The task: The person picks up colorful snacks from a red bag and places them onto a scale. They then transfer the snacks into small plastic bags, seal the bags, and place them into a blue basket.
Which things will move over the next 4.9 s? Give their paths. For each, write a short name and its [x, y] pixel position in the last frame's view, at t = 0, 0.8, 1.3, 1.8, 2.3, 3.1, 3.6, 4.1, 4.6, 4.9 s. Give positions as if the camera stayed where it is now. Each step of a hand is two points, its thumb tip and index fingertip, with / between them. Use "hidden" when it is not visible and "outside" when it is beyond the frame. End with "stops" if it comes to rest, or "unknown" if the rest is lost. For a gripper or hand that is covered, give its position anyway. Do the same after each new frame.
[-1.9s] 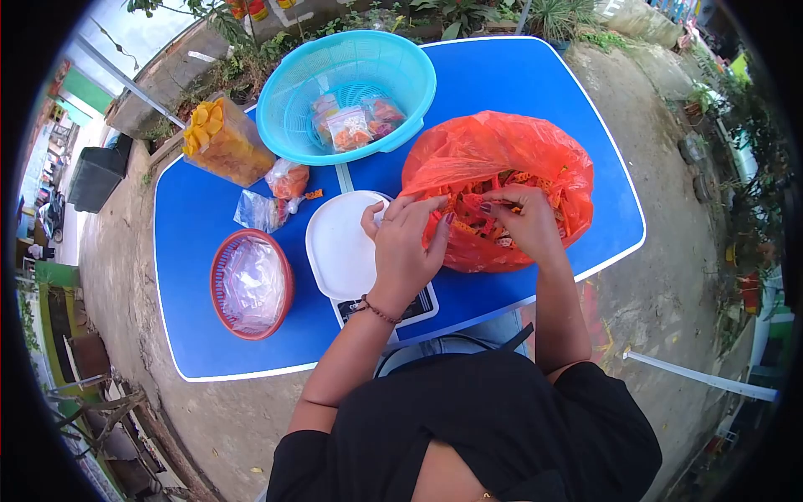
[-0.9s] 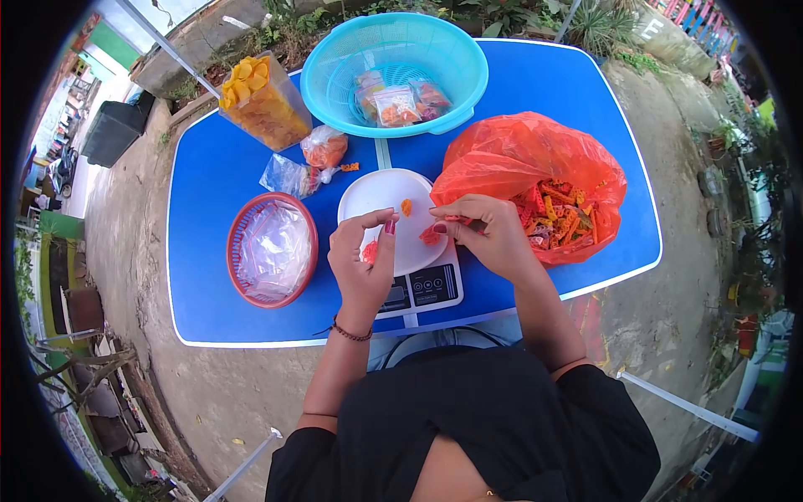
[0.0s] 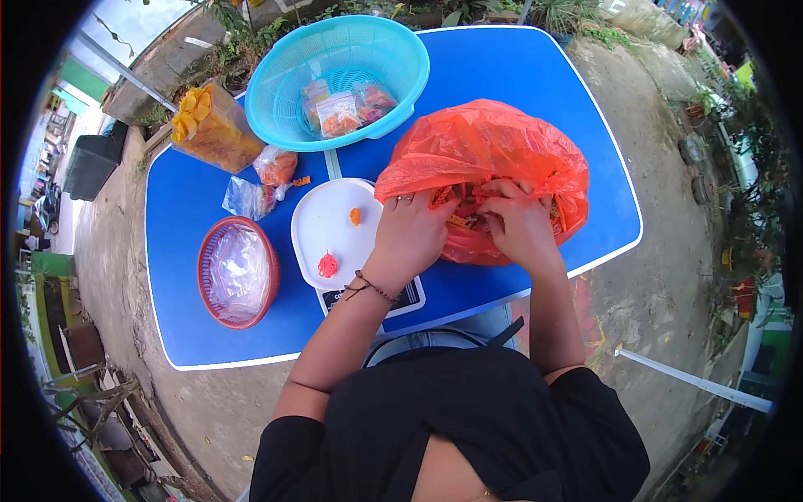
round orange lattice snack: hidden hidden hidden hidden hidden hidden hidden [445, 236] [331, 228] [331, 228]
left hand: [440, 221]/[450, 201] [439, 242]/[441, 227] [443, 246]/[451, 223] [439, 248]/[448, 225] [440, 248]/[447, 217] [438, 252]/[444, 223] [438, 255]/[450, 231] [403, 269]/[416, 256] [332, 270]/[334, 249] [380, 261]/[389, 243]
right hand: [492, 218]/[484, 210] [489, 190]/[491, 176] [489, 248]/[481, 237] [479, 234]/[472, 217] [469, 241]/[468, 223] [477, 226]/[470, 215] [467, 237]/[465, 219] [445, 248]/[450, 236] [380, 248]/[367, 233] [432, 226]/[424, 196]

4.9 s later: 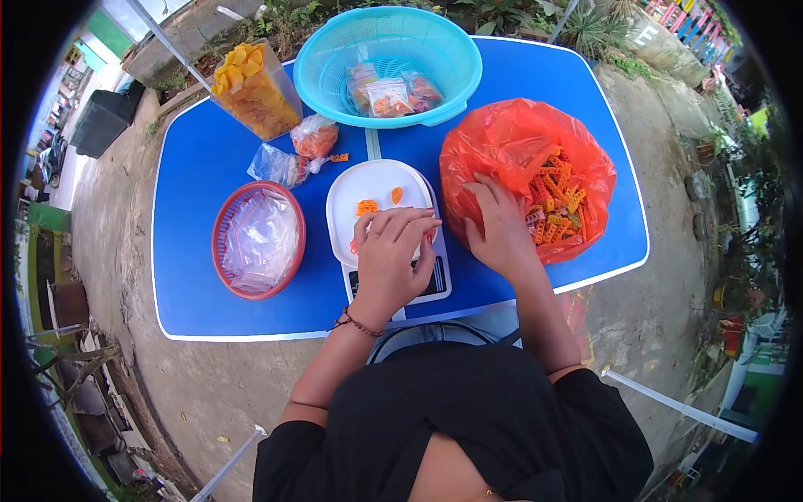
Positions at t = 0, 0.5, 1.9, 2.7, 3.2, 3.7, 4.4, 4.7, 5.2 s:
round red lattice snack: [420, 233] [420, 233] [420, 233] [420, 233] [420, 234] [418, 230] [400, 262] [379, 266] [348, 273]
small clear zip bag: hidden hidden [280, 229] [267, 256] [355, 265] [375, 268] [390, 277] [383, 272] [329, 248]
left hand: [422, 244]/[435, 226] [404, 239]/[410, 221] [291, 237]/[286, 216] [259, 253]/[250, 230] [369, 257]/[365, 244] [386, 263]/[380, 249] [389, 271]/[397, 248] [380, 270]/[395, 256] [326, 247]/[333, 226]
right hand: [470, 219]/[467, 188] [441, 223]/[436, 202] [313, 254]/[305, 250] [286, 255]/[256, 231] [423, 229]/[413, 218] [425, 241]/[422, 228] [411, 262]/[407, 253] [395, 267]/[389, 256] [372, 252]/[365, 235]

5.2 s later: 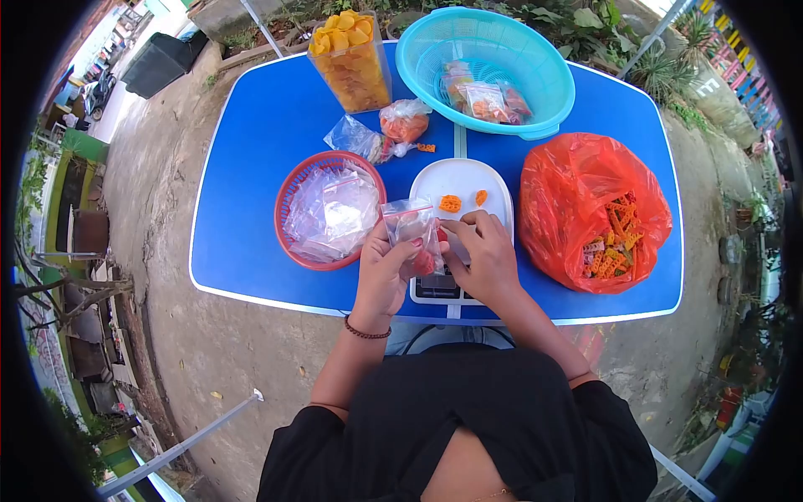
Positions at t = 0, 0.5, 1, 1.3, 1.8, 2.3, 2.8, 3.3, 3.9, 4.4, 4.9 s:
round pink lattice snack: [442, 235] [480, 223] [453, 253] hidden hidden hidden hidden hidden hidden hidden hidden
round red lattice snack: [423, 262] [433, 273] [433, 272] [434, 271] [434, 270] [440, 277] [447, 285] [445, 291] [435, 279] hidden hidden
small orange snack piece: [481, 197] [481, 197] [481, 197] [481, 197] [481, 197] [481, 197] [481, 197] [481, 197] [476, 221] [459, 250] [443, 257]
round orange lattice snack: [450, 203] [450, 203] [450, 203] [450, 203] [458, 219] [467, 237] [460, 255] [459, 279] [446, 264] [452, 271] [458, 278]
small clear zip bag: [413, 235] [436, 258] [452, 266] [454, 267] [431, 252] [449, 261] [454, 268] [453, 272] [439, 259] [452, 262] [451, 269]
left hand: [412, 233]/[420, 214] [443, 247]/[442, 241] [455, 256]/[455, 244] [455, 258]/[465, 255] [426, 233]/[435, 225] [459, 259]/[453, 243] [460, 257]/[465, 250] [461, 262]/[463, 257] [439, 242]/[446, 233] [462, 262]/[457, 241] [453, 250]/[463, 247]
right hand: [450, 248]/[448, 229] [490, 228]/[495, 212] [470, 257]/[467, 249] [467, 266]/[462, 254] [465, 237]/[461, 223] [483, 239]/[484, 225] [474, 262]/[475, 250] [474, 256]/[472, 241] [479, 231]/[478, 218] [470, 252]/[472, 244] [466, 261]/[459, 248]

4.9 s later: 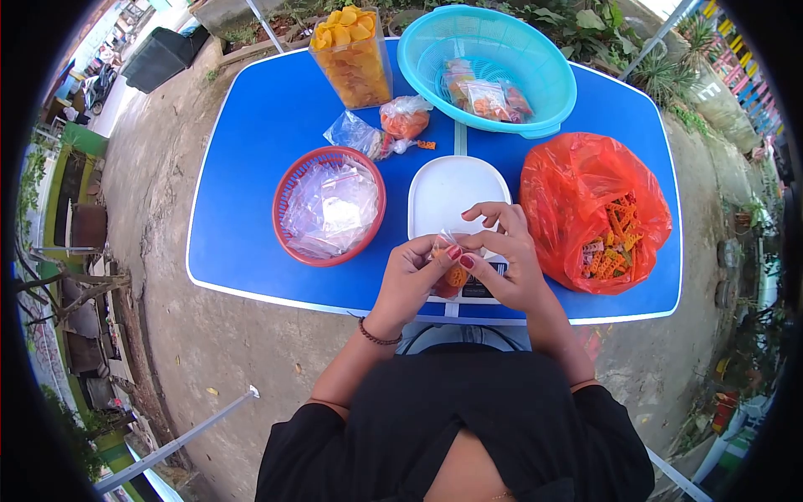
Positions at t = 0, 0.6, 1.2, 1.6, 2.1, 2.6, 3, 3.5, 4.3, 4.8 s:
small orange snack piece: [442, 255] hidden hidden hidden hidden hidden [485, 239] [485, 211] hidden hidden
round orange lattice snack: [457, 276] [467, 271] [472, 272] [471, 271] [471, 273] [471, 275] [490, 256] [501, 222] hidden hidden
small clear zip bag: [450, 266] [464, 264] [465, 268] [466, 268] [467, 269] [467, 270] [476, 247] [485, 217] [487, 100] [487, 100]
left hand: [452, 247]/[462, 244] [453, 258]/[455, 249] [448, 262]/[444, 249] [450, 256]/[450, 254] [463, 267]/[462, 264] [456, 265]/[457, 264] [459, 274]/[459, 240] [468, 255]/[468, 227] [528, 179]/[529, 142] [583, 246]/[603, 236]
right hand: [465, 259]/[459, 245] [481, 258]/[486, 254] [499, 262]/[504, 256] [490, 267]/[493, 260] [489, 270]/[489, 265] [486, 261]/[489, 262] [508, 238]/[512, 221] [504, 245]/[515, 218] [548, 162]/[542, 136] [579, 246]/[589, 225]

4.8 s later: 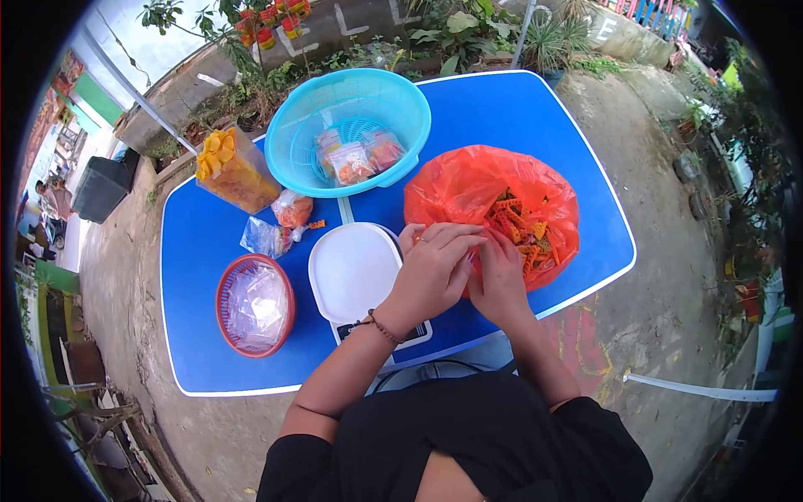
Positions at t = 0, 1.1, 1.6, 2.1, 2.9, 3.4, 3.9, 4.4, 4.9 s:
left hand: [467, 264]/[484, 246] [423, 214]/[445, 184] [440, 216]/[464, 196] [456, 204]/[467, 182] [451, 241]/[443, 232] [458, 226]/[456, 209] [447, 238]/[445, 231] [446, 247]/[451, 228] [425, 261]/[436, 243]
right hand: [478, 260]/[477, 237] [492, 215]/[483, 206] [489, 231]/[477, 219] [469, 245]/[461, 222] [486, 192]/[480, 176] [506, 211]/[500, 196] [480, 211]/[468, 204] [467, 224]/[457, 209] [486, 211]/[488, 197]

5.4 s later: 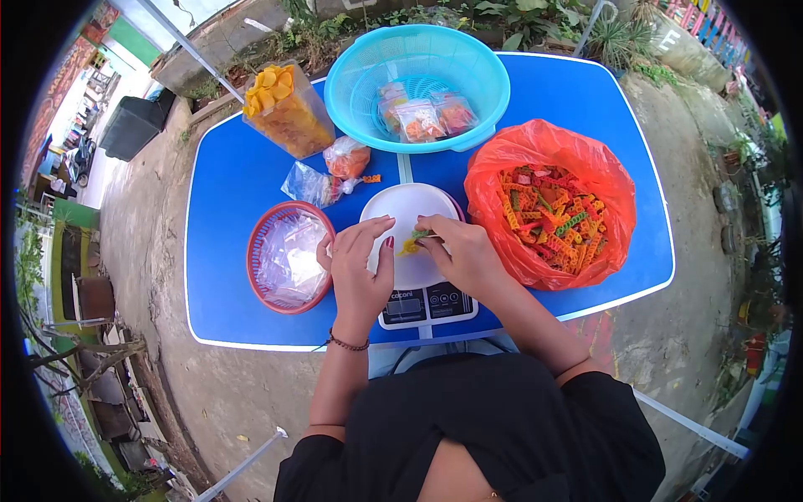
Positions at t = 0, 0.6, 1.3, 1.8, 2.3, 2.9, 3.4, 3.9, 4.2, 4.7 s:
round green lattice snack: [422, 233] [429, 259] stops
small round orange snack: hidden hidden hidden hidden [575, 193] [421, 247] [414, 239] stops
small clear zip bag: hidden hidden hidden hidden hidden hidden hidden [287, 254] [300, 281] [284, 272]
left hand: [386, 245]/[392, 225] [506, 258]/[526, 238] [534, 261]/[540, 236] [530, 263]/[538, 238] [519, 255]/[529, 235] [385, 258]/[385, 238] [384, 277]/[387, 257] [306, 278]/[304, 262] [293, 290]/[290, 276] [280, 284]/[297, 273]
right hand: [425, 241]/[420, 227] [533, 252]/[530, 241] [563, 197]/[566, 187] [562, 201]/[566, 188] [580, 200]/[577, 186] [430, 257]/[424, 244] [430, 246]/[423, 237] [344, 275]/[336, 270] [314, 281]/[305, 268] [306, 268]/[294, 264]

